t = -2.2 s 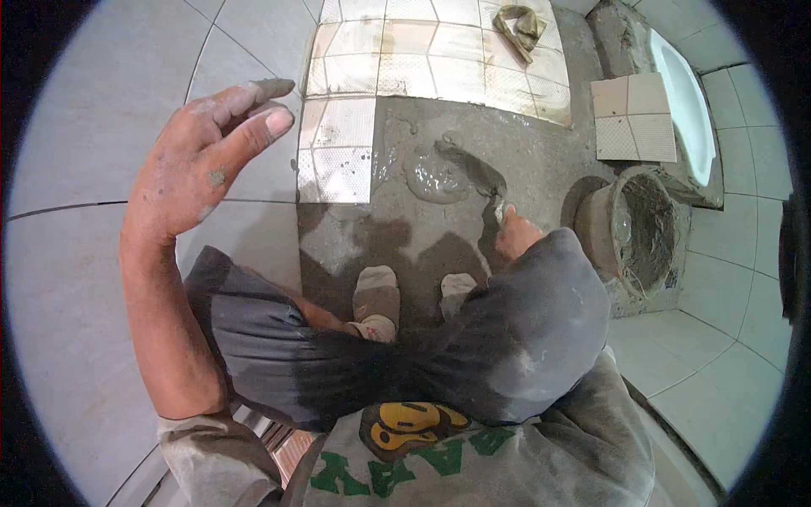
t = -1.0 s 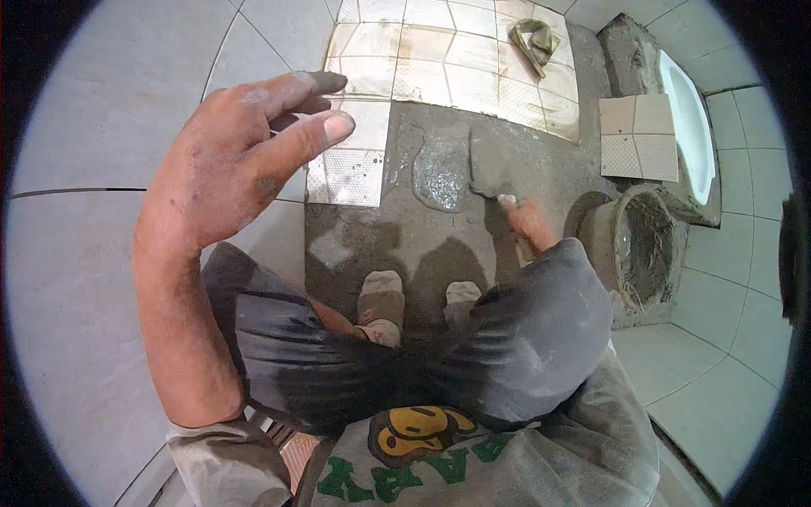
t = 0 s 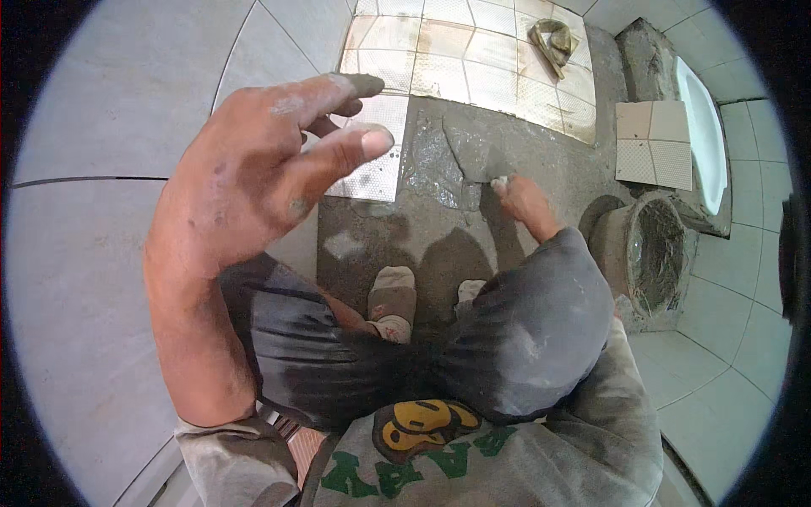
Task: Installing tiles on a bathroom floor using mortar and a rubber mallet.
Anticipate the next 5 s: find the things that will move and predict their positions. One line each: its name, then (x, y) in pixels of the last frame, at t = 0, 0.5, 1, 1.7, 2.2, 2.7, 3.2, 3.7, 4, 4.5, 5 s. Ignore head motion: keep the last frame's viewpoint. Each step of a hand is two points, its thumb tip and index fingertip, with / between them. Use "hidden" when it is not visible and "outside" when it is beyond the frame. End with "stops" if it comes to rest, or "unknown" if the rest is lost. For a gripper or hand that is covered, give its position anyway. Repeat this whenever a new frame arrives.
mortar trowel with wooden handle: (476, 158) (459, 156) (513, 178) (507, 159) (476, 155) (482, 200) (510, 190) (520, 181) (519, 181) (548, 176) (527, 165)
left hand: (377, 139)/(371, 91) (379, 145)/(373, 98) (370, 136)/(358, 92) (374, 144)/(360, 96) (381, 152)/(373, 100) (369, 143)/(357, 99) (369, 147)/(359, 99) (368, 154)/(353, 105) (371, 146)/(359, 96) (365, 153)/(349, 101) (377, 155)/(364, 102)
right hand: (494, 185)/(509, 190) (481, 177)/(498, 180) (530, 209)/(544, 216) (527, 189)/(540, 192) (485, 182)/(496, 202) (504, 233)/(515, 230) (506, 238)/(520, 234) (514, 230)/(529, 224) (517, 236)/(532, 230) (529, 217)/(547, 216) (505, 209)/(518, 210)

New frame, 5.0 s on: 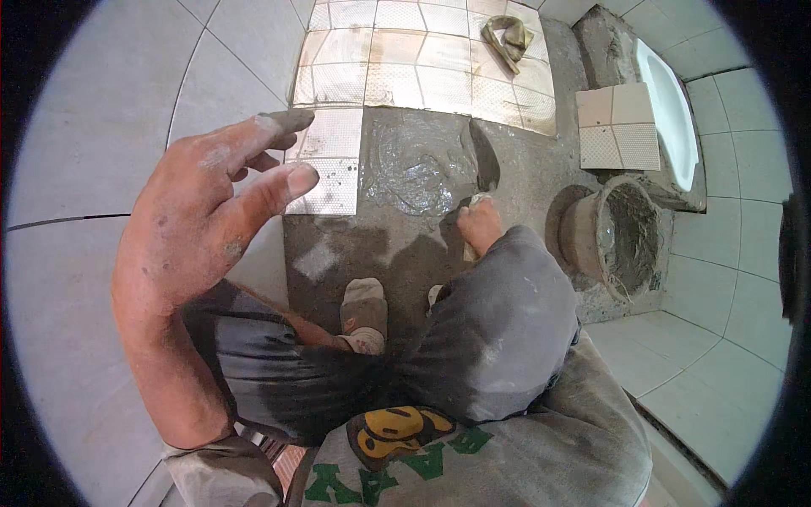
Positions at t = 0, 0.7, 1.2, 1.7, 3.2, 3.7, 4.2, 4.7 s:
mortar trowel with wooden handle: (484, 165) (487, 175) (444, 165) (400, 194) (538, 212) (626, 260) (617, 256) (616, 260)
left hand: (307, 176)/(297, 125) (305, 174)/(293, 122) (311, 183)/(306, 127) (308, 185)/(306, 122) (252, 162)/(252, 115) (296, 170)/(288, 125) (388, 196)/(387, 153) (376, 190)/(379, 152)
right hand: (466, 211)/(480, 210) (482, 214)/(493, 213) (445, 194)/(445, 203) (418, 220)/(426, 228) (575, 256)/(573, 248) (637, 279)/(641, 276) (630, 281)/(634, 273) (633, 279)/(632, 277)

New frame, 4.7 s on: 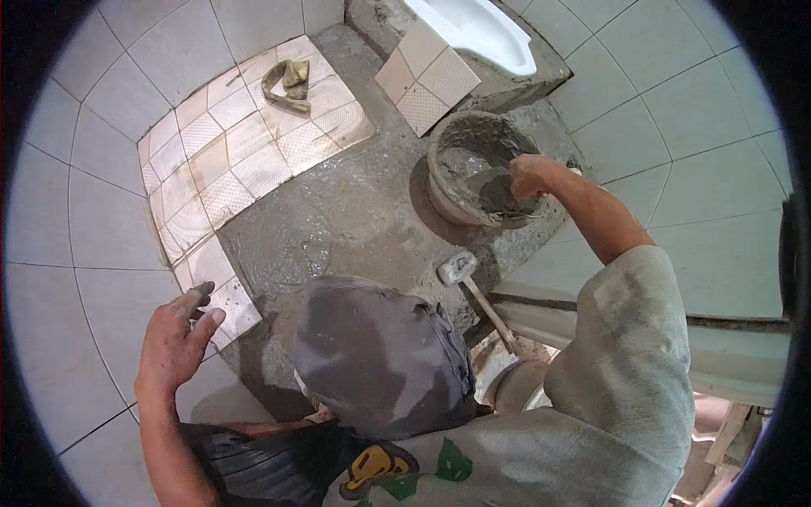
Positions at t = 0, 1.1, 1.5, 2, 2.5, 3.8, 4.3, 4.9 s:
mortar trowel with wooden handle: (501, 190) (503, 164) (469, 176) (482, 183) (500, 182) (308, 262) (297, 260) (284, 248)
left hand: (215, 317)/(207, 285) (202, 313)/(193, 284) (223, 309)/(212, 279) (209, 309)/(199, 273) (211, 313)/(200, 283) (207, 316)/(193, 291) (198, 313)/(185, 289) (181, 316)/(163, 282)
right hand: (529, 194)/(529, 192) (550, 177)/(554, 180) (486, 185)/(492, 182) (509, 195)/(508, 200) (528, 206)/(527, 210) (360, 266)/(351, 252) (347, 262)/(339, 253) (339, 257)/(326, 240)

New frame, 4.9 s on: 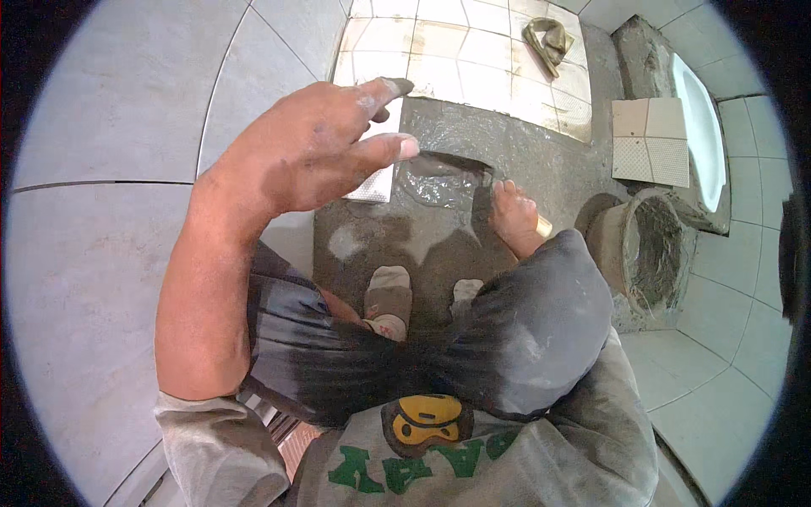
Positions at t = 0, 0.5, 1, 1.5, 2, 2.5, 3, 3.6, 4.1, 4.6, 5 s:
mortar trowel with wooden handle: (456, 164) (465, 154) (481, 149) (457, 161) (450, 139) (453, 165) (445, 143) (447, 138) (469, 148) (489, 151) (482, 153)
left hand: (404, 148)/(390, 97) (407, 141)/(399, 75) (408, 146)/(404, 75) (402, 145)/(403, 75) (396, 150)/(402, 80) (406, 146)/(390, 97) (398, 159)/(406, 90) (398, 163)/(405, 99) (415, 161)/(392, 112) (411, 166)/(390, 110) (408, 169)/(401, 109)
right hand: (496, 211)/(498, 189) (499, 203)/(504, 185) (510, 199)/(520, 184) (490, 180)/(504, 181) (477, 156)/(491, 159) (486, 190)/(498, 191) (472, 166)/(480, 169) (464, 164)/(474, 174) (486, 175)/(491, 183) (502, 179)/(508, 188) (497, 183)/(506, 194)

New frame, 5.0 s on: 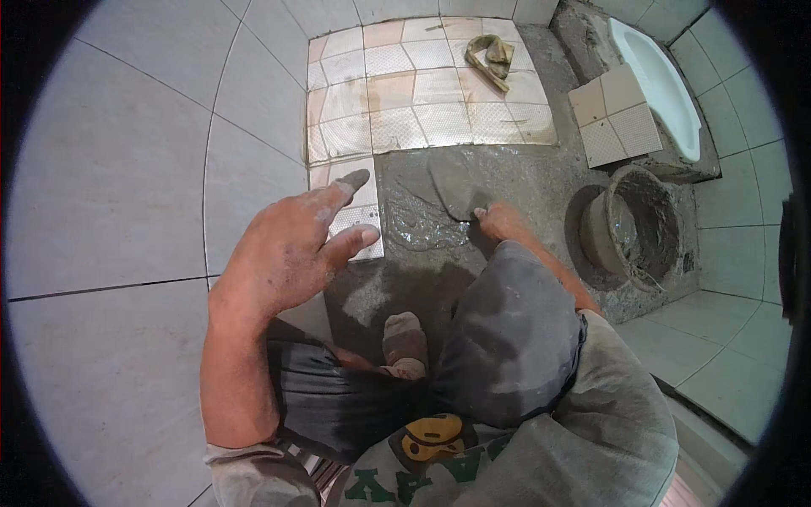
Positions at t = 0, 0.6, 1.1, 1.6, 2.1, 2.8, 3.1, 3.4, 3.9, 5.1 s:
mortar trowel with wooden handle: (456, 188) (479, 184) (479, 188) (457, 187) (424, 191) (403, 189) (409, 189) (418, 188) (445, 186) (457, 188)
left hand: (366, 235)/(352, 185) (365, 234)/(347, 186) (365, 241)/(359, 184) (369, 236)/(359, 182) (351, 229)/(333, 177) (350, 240)/(336, 184) (349, 247)/(325, 195) (350, 239)/(330, 198) (351, 245)/(337, 189) (345, 250)/(333, 183)
right hand: (476, 212)/(490, 219) (498, 212)/(508, 214) (490, 208)/(497, 222) (470, 211)/(478, 221) (438, 211)/(450, 221) (421, 209)/(434, 215) (429, 210)/(437, 214) (442, 210)/(447, 213) (463, 208)/(471, 214) (467, 208)/(476, 221)

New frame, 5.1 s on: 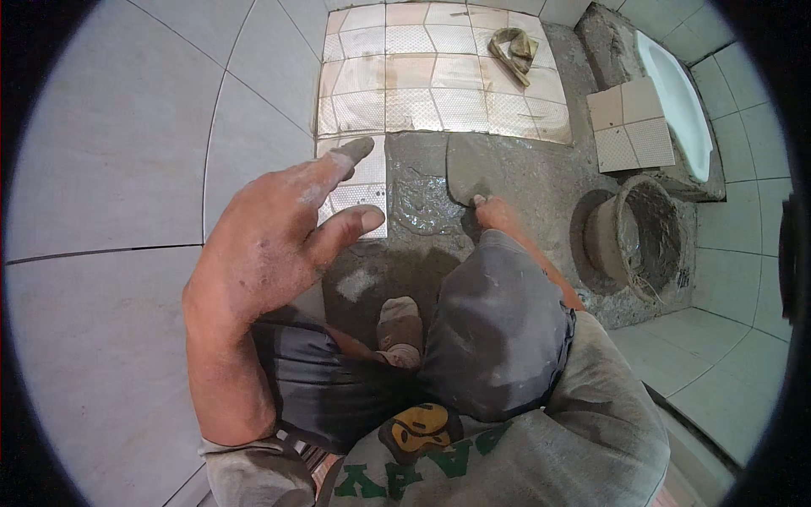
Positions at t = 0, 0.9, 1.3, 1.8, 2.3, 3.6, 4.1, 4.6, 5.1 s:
mortar trowel with wooden handle: (469, 175) (430, 195) (433, 217) (441, 234) (467, 215) (484, 178) (484, 232) (518, 208) (504, 224)
left hand: (363, 223)/(357, 149) (354, 220)/(345, 153) (358, 220)/(350, 155) (355, 219)/(357, 154) (355, 227)/(356, 155) (346, 227)/(337, 154) (346, 224)/(343, 155) (349, 224)/(342, 162) (341, 225)/(340, 154)
right hand: (477, 196)/(484, 210) (456, 208)/(470, 206) (468, 223)/(480, 218) (478, 243)/(488, 238) (493, 242)/(505, 240) (511, 197)/(518, 205) (521, 242)/(529, 240) (535, 238)/(540, 246) (537, 268)/(544, 269)

